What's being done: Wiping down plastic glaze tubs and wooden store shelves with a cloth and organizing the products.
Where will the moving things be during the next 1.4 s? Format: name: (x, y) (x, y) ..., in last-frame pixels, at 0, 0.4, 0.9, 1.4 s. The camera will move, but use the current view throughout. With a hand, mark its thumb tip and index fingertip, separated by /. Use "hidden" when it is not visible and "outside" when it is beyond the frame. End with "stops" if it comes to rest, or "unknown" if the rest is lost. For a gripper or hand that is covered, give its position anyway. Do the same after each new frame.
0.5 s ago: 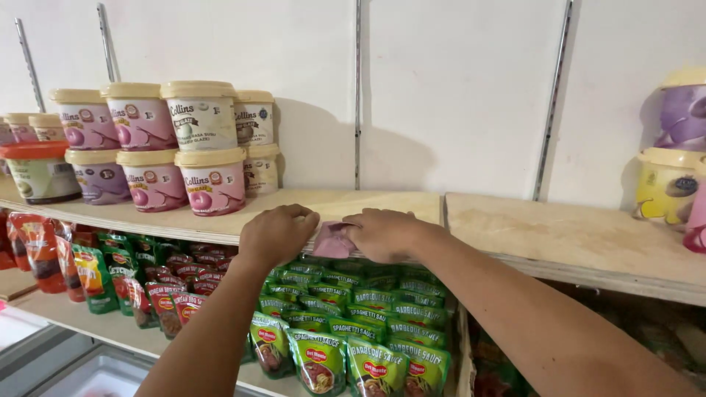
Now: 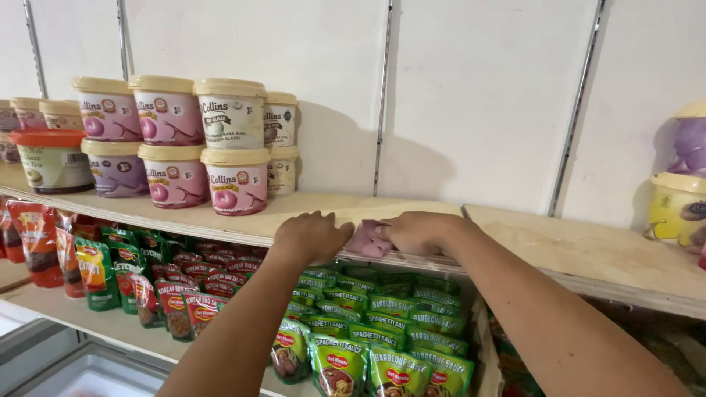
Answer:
pink cleaning cloth: (370, 239) (368, 226) stops
left hand: (346, 233)/(338, 231) (343, 223)/(324, 218) (265, 157)/(193, 112) (266, 141)/(210, 141)
right hand: (380, 233)/(385, 237) (370, 228)/(385, 241) (374, 214)/(389, 235) (372, 215)/(386, 235)

